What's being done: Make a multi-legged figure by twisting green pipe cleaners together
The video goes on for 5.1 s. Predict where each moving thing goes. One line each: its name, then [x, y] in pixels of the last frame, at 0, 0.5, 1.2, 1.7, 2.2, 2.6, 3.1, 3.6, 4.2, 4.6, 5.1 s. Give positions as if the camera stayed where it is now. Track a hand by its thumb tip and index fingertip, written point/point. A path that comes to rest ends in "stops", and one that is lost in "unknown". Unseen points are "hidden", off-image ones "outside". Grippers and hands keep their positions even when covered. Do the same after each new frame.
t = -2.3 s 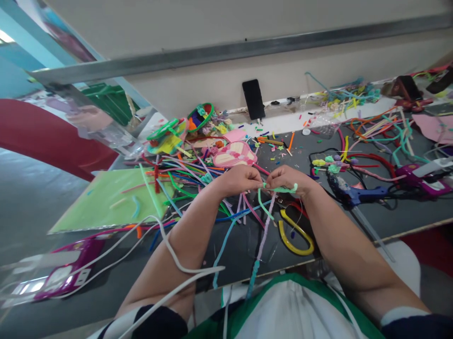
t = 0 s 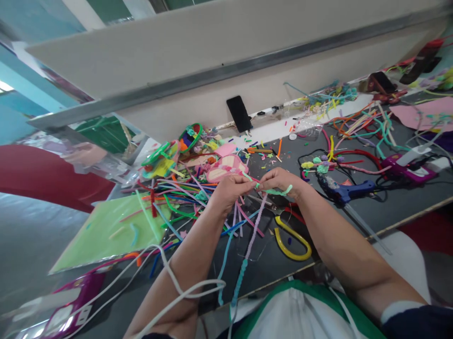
green, pink and teal pipe cleaner figure: [264, 199] [256, 192] [247, 185] [256, 190] [259, 190] [258, 192] [258, 193] [254, 192] [255, 187] [254, 188] [265, 179]
left hand: [257, 183]/[253, 190] [248, 178]/[243, 185] [238, 171]/[232, 179] [247, 176]/[242, 184] [254, 183]/[252, 186] [248, 183]/[248, 166] [255, 187]/[257, 184] [250, 184]/[254, 181] [243, 176]/[235, 189] [242, 177]/[239, 187] [240, 166]/[239, 162]
right hand: [258, 188]/[258, 189] [260, 185]/[257, 187] [263, 179]/[268, 181] [263, 175]/[260, 184] [260, 183]/[260, 185] [259, 182]/[260, 187] [258, 183]/[259, 188] [260, 182]/[256, 184] [259, 172]/[257, 176] [259, 175]/[263, 184] [268, 169]/[270, 172]

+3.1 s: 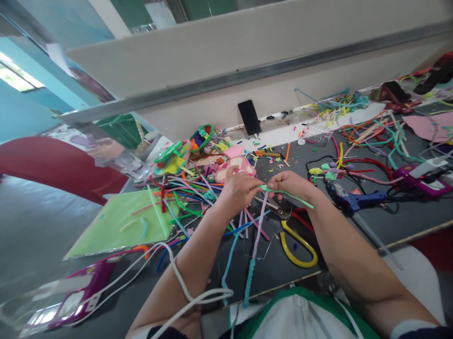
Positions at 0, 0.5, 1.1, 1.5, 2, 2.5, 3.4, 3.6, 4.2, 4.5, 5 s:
green, pink and teal pipe cleaner figure: [265, 196] [261, 194] [263, 190] [263, 191] [274, 183] [270, 181] [269, 187] [269, 189] [268, 187] [268, 188] [261, 185]
left hand: [263, 190]/[265, 188] [259, 187]/[262, 184] [252, 179]/[244, 191] [252, 179]/[248, 189] [250, 168]/[249, 164] [270, 185]/[272, 185] [271, 187]/[271, 194] [272, 189]/[272, 196] [270, 187]/[271, 192] [271, 188]/[271, 193] [263, 182]/[265, 187]
right hand: [267, 187]/[267, 191] [268, 185]/[264, 187] [268, 176]/[265, 179] [267, 178]/[271, 187] [278, 173]/[278, 176] [276, 171]/[276, 174] [275, 179]/[276, 178] [275, 180]/[276, 179] [274, 174]/[274, 179] [272, 180]/[273, 181] [277, 166]/[271, 173]

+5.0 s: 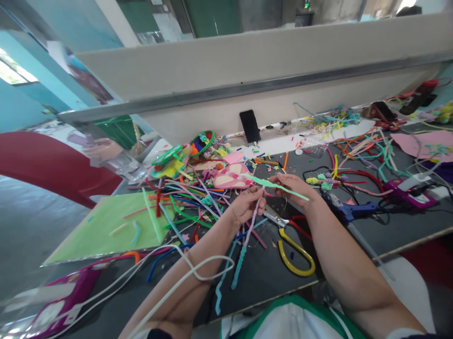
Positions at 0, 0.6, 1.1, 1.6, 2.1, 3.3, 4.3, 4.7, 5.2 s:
green, pink and teal pipe cleaner figure: [262, 192] [234, 183] [253, 172] [261, 167] [256, 165] [250, 170] [253, 170] [253, 171] [269, 168]
left hand: [264, 189]/[265, 194] [231, 170]/[234, 171] [242, 174]/[246, 170] [252, 180]/[255, 179] [247, 182]/[253, 182] [258, 184]/[261, 177] [262, 188]/[264, 182] [262, 189]/[263, 183] [272, 200]/[275, 193]
right hand: [277, 174]/[272, 181] [254, 206]/[249, 206] [258, 191]/[258, 192] [262, 184]/[263, 185] [259, 189]/[259, 186] [254, 192]/[256, 195] [268, 182]/[268, 181] [267, 183]/[267, 182] [305, 160]/[279, 160]

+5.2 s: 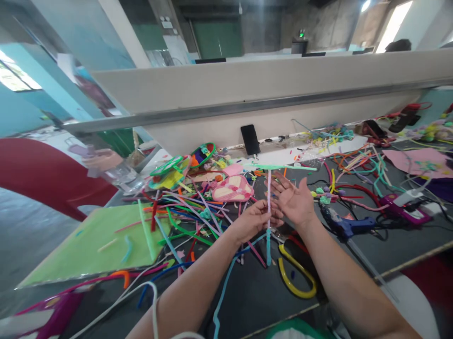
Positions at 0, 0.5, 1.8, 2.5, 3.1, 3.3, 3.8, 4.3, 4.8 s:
green, pink and teal pipe cleaner figure: [270, 183] [285, 190] [282, 193] [272, 200] [264, 206] [261, 205] [259, 207] [255, 206] [251, 211]
left hand: [273, 215]/[275, 208] [281, 232]/[287, 222] [259, 199]/[259, 192] [258, 196]/[261, 190] [263, 200]/[262, 202] [261, 196]/[257, 201] [270, 197]/[266, 198] [263, 191]/[260, 196] [260, 195]/[256, 200]
right hand: [304, 176]/[279, 175] [301, 178]/[283, 172] [283, 186]/[280, 179] [271, 195]/[267, 188] [268, 197]/[262, 191] [279, 188]/[276, 182] [273, 192]/[273, 189] [269, 197]/[267, 194] [273, 199]/[267, 194]

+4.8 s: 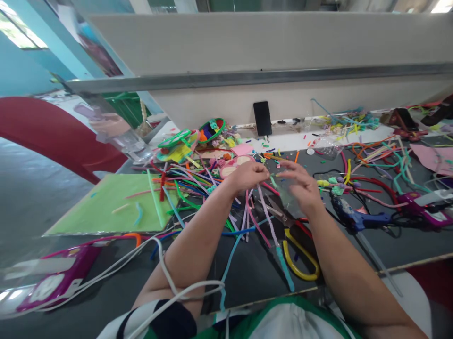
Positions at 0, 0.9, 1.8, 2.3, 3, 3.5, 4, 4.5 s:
green, pink and teal pipe cleaner figure: [260, 192] [279, 201] [292, 201] [294, 204] [291, 196] [278, 184] stops
left hand: [272, 177]/[267, 182] [275, 192]/[275, 189] [277, 191]/[274, 192] [280, 194]/[274, 193] [281, 189]/[277, 185] [268, 174]/[264, 174] [271, 171]/[265, 179] [271, 175]/[270, 177]
right hand: [285, 183]/[280, 177] [283, 190]/[279, 190] [285, 193]/[281, 188] [282, 187]/[280, 190] [293, 175]/[287, 174] [294, 173]/[291, 179] [290, 177]/[291, 185] [289, 178]/[290, 185]

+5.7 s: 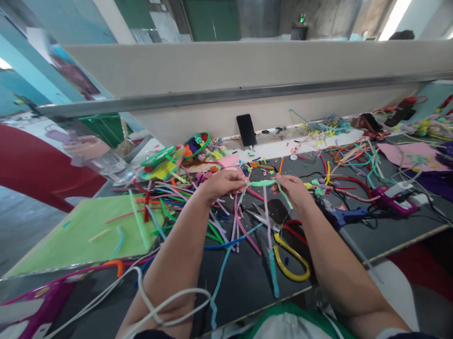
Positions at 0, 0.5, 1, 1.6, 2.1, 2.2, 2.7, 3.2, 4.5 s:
green, pink and teal pipe cleaner figure: [265, 191] [261, 188] [272, 182] [277, 178] [278, 179] [278, 179] [268, 186] [258, 195] [273, 225]
left hand: [249, 184]/[243, 188] [243, 186]/[241, 185] [247, 178]/[245, 181] [251, 179]/[252, 184] [252, 184]/[251, 186] [252, 184]/[251, 186] [254, 173]/[256, 174] [259, 185]/[259, 189] [281, 203]/[283, 196]
right hand: [276, 175]/[274, 182] [282, 170]/[273, 178] [268, 185]/[260, 183] [274, 181]/[265, 179] [275, 179]/[265, 178] [275, 179]/[265, 178] [265, 190]/[255, 191] [259, 201]/[248, 202] [277, 183]/[278, 188]

